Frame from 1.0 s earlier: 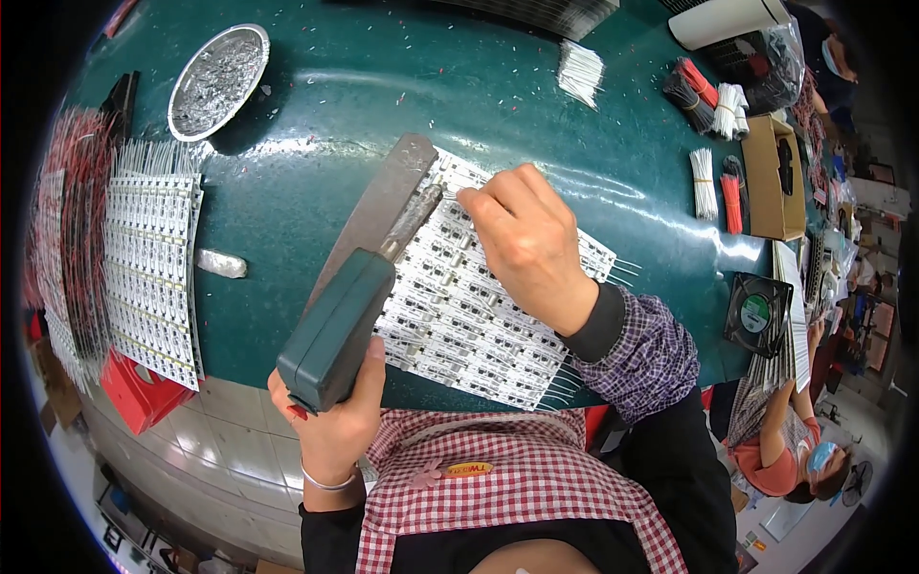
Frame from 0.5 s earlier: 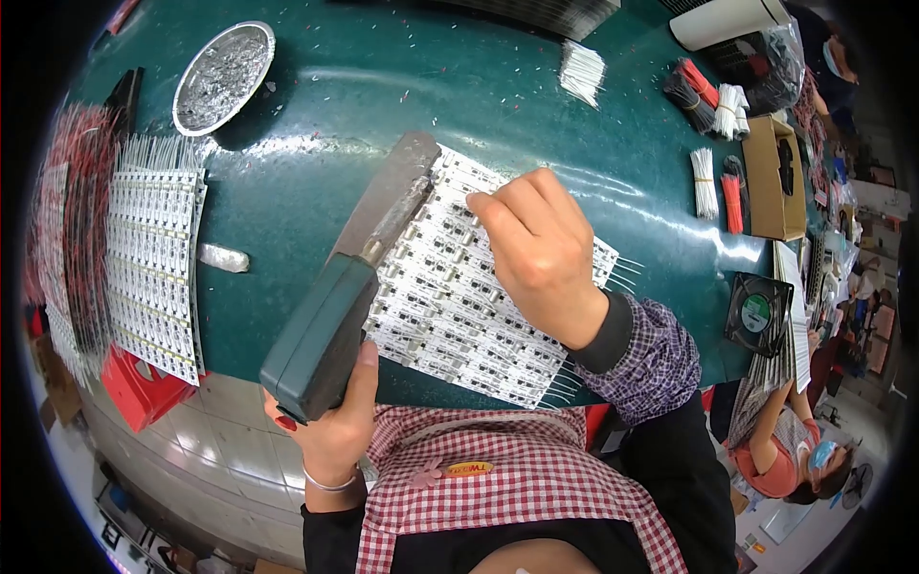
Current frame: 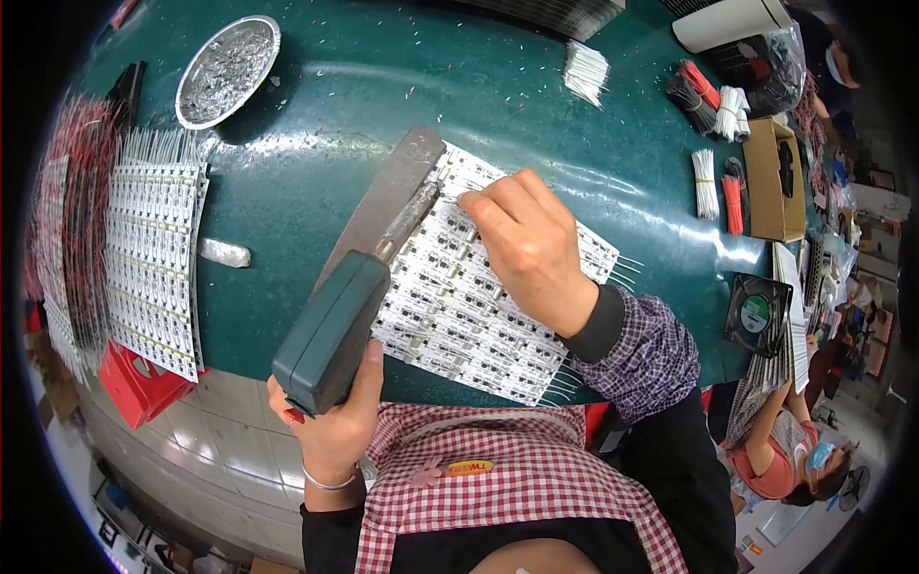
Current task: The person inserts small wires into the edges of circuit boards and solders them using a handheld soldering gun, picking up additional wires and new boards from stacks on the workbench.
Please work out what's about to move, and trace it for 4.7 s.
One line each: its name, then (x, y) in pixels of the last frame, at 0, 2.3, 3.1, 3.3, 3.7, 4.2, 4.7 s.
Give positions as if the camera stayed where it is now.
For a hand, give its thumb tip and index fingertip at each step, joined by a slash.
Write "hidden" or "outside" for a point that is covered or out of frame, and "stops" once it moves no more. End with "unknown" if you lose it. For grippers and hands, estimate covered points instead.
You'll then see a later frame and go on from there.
dark green soldering gun: (346, 307) (331, 316) (243, 323) (310, 324) (340, 316) (341, 316) (329, 330)
left hand: (373, 343)/(353, 331) (368, 354)/(338, 338) (303, 363)/(256, 312) (343, 363)/(309, 325) (366, 353)/(343, 325) (371, 352)/(351, 338) (358, 360)/(327, 332)
right hand: (487, 217)/(471, 201) (491, 216)/(473, 204) (510, 239)/(496, 219) (482, 216)/(470, 208) (483, 227)/(471, 208) unknown

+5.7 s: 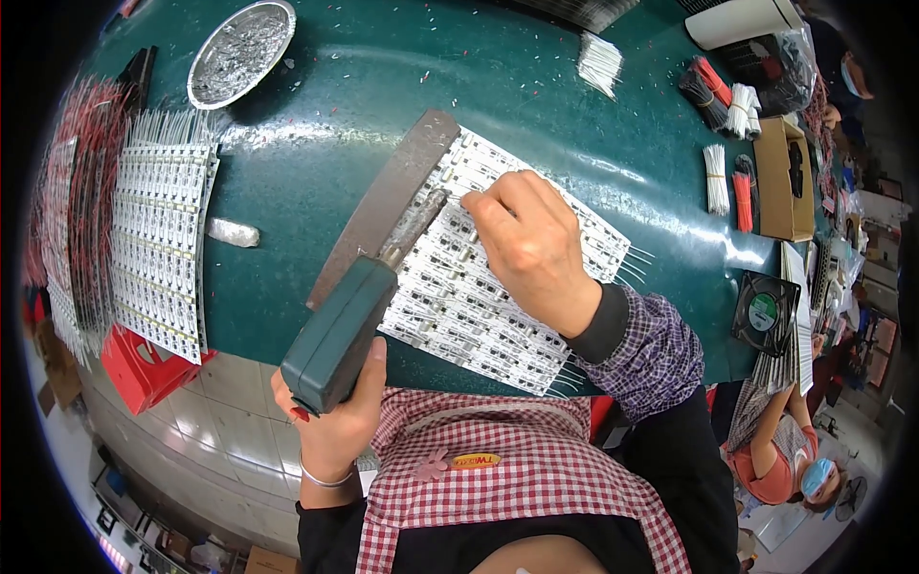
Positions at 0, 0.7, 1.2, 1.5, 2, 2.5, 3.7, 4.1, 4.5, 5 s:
dark green soldering gun: (352, 310) (342, 321) (349, 320) (320, 327) (315, 312) (321, 318) (347, 329) (344, 329) (326, 338) (327, 340)
small bunch of short white wires: hidden hidden hidden hidden (597, 83) (601, 80) (446, 218) (444, 218) (452, 222) (444, 230)
left hand: (379, 345)/(361, 334) (371, 354)/(342, 321) (377, 353)/(360, 344) (356, 357)/(333, 343) (341, 344)/(321, 321) (355, 348)/(330, 336) (371, 361)/(354, 352) (368, 365)/(355, 358) (358, 373)/(325, 344) (359, 365)/(335, 355)
right hand: (488, 211)/(476, 203) (482, 215)/(473, 207) (485, 227)/(474, 209) (480, 217)/(473, 210) (604, 96)/(610, 92) (602, 84)/(609, 80) (483, 234)/(469, 224) (485, 233)/(469, 222) (487, 237)/(470, 223) (474, 250)/(459, 235)

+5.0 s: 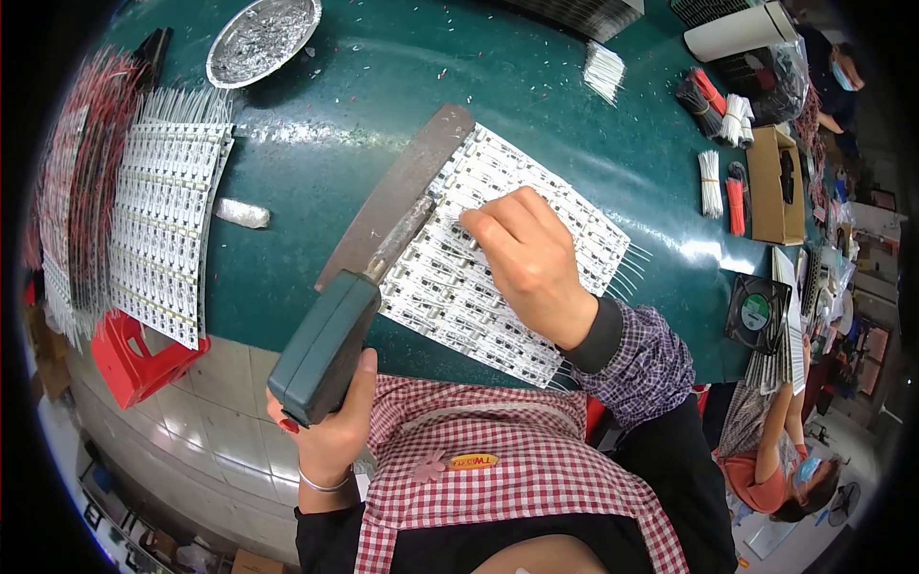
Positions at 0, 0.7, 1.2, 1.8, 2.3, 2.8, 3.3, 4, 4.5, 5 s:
dark green soldering gun: (336, 323) (354, 321) (330, 332) (346, 332) (336, 335) (329, 339) (343, 336) (321, 343) (283, 351) (264, 356)
small bunch of short white wires: (458, 218) (452, 218) (451, 221) (448, 223) (449, 224) (447, 228) (445, 231) (540, 139) (593, 92) hidden
left hand: (368, 350)/(343, 338) (373, 357)/(359, 348) (364, 363)/(335, 333) (368, 362)/(352, 352) (364, 364)/(348, 353) (361, 364)/(339, 354) (371, 376)/(357, 365) (354, 373)/(332, 356) (330, 374)/(298, 349) (316, 373)/(281, 349)
right hand: (486, 240)/(473, 224) (484, 240)/(472, 221) (489, 241)/(477, 222) (487, 240)/(466, 224) (485, 239)/(466, 223) (484, 242)/(466, 227) (478, 247)/(464, 231) (499, 241)/(486, 233) (598, 97)/(600, 93) (487, 123)/(478, 107)

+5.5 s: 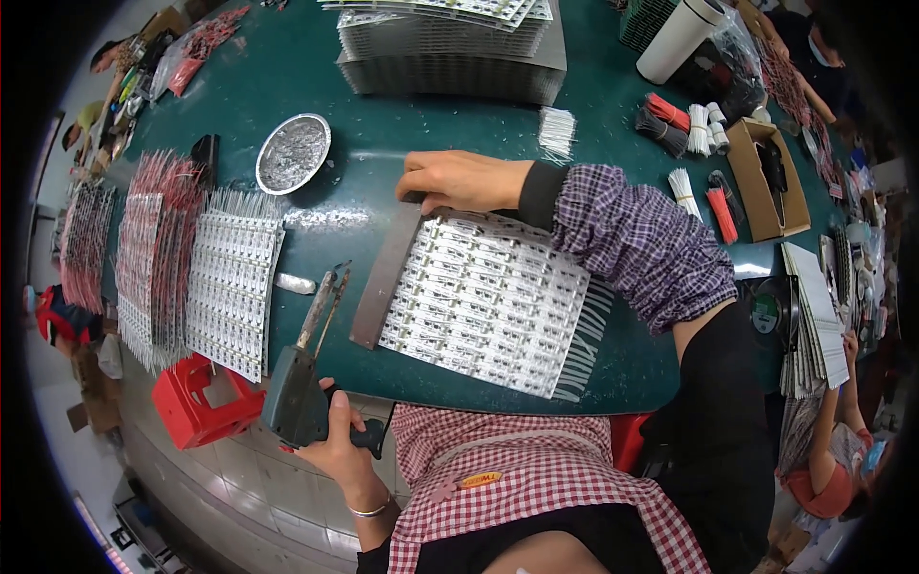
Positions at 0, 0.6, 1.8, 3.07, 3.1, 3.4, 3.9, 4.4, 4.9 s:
dark green soldering gun: (299, 385) (290, 389) (293, 389) (302, 380) (302, 379) (308, 375) (315, 377) (315, 395) (298, 409)
white circuit board panel with wires: (485, 300) (483, 302) (491, 317) (492, 318) (492, 318) (492, 318) (492, 318) (492, 318) (493, 310)
short white wire: hidden hidden hidden (512, 208) (520, 206) (559, 187) (553, 189) hidden hidden
left hand: (338, 393)/(314, 376) (327, 395)/(305, 380) (329, 392)/(307, 377) (337, 388)/(325, 377) (338, 387)/(325, 377) (348, 383)/(329, 369) (354, 388)/(340, 375) (358, 401)/(335, 389) (334, 415)/(320, 404)
right hand: (423, 215)/(406, 199) (437, 206)/(436, 203) (452, 228)/(453, 223) (509, 203)/(507, 205) (519, 199)/(515, 203) (566, 178)/(563, 183) (554, 183)/(548, 175) (511, 375)/(482, 339) (516, 418)/(499, 388)

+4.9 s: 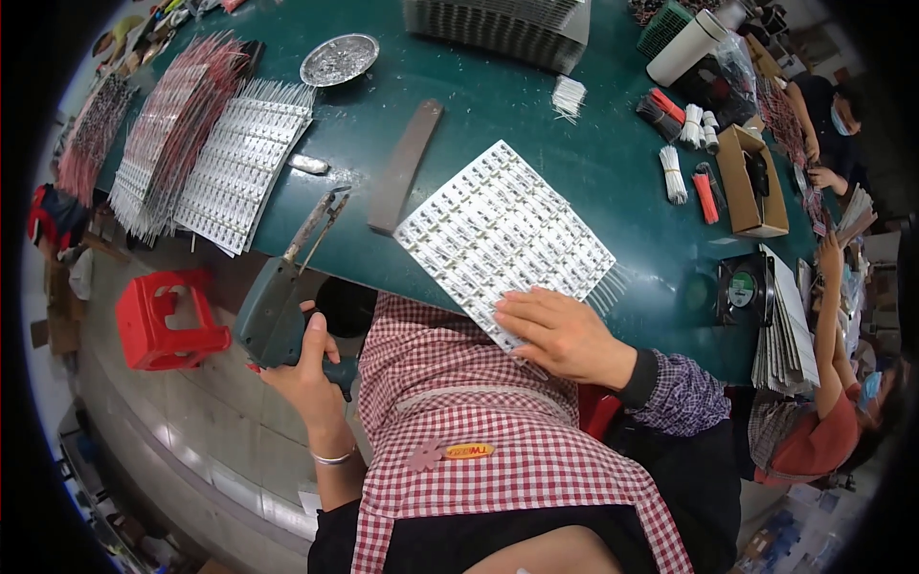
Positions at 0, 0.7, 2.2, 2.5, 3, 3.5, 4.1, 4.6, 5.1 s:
dark green soldering gun: (277, 301) (273, 318) (255, 325) (223, 340) (190, 443) (186, 388) (214, 346) (220, 333) (224, 329)
white circuit board panel with wires: (504, 241) (507, 242) (565, 282) (594, 291) (247, 166) (232, 168) stops
left hand: (318, 315)/(303, 302) (314, 331)/(302, 317) (293, 333)/(285, 325) (255, 342)/(241, 331) (206, 430)/(195, 430) (209, 381)/(197, 377) (247, 348)/(221, 335) (255, 338)/(229, 322) unknown
right hand: (515, 357)/(502, 317) (534, 342)/(515, 330) (608, 357)/(607, 352) (663, 369)/(662, 350) (311, 112)/(307, 116) (346, 135)/(326, 109) (441, 189)/(405, 134) (489, 213)/(441, 164) (489, 204)/(451, 158)

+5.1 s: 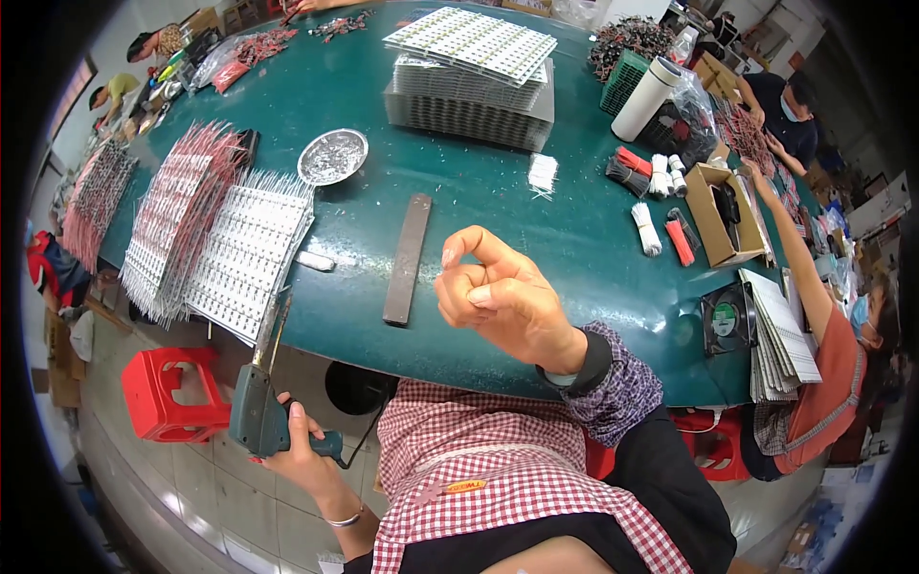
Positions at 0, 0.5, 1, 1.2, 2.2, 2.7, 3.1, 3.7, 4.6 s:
dark green soldering gun: (260, 403) (263, 400) (261, 397) (261, 384) (264, 362) (276, 363) (255, 387) (258, 368) (351, 267)
flat brown metal bar: (408, 258) (408, 258) (408, 257) (400, 255) (376, 247) (376, 247) (375, 248) (405, 260) (404, 195)
white circuit board panel without wires: hidden hidden hidden hidden (487, 67) (477, 280) (461, 272) stops
right hand: (478, 294)/(446, 262) (489, 289)/(465, 260) (407, 328)/(382, 290) (389, 333)/(366, 294) (553, 133)/(538, 101) (533, 359)/(523, 331) (391, 244)/(358, 240) (434, 274)/(403, 268) (469, 266)/(458, 240)

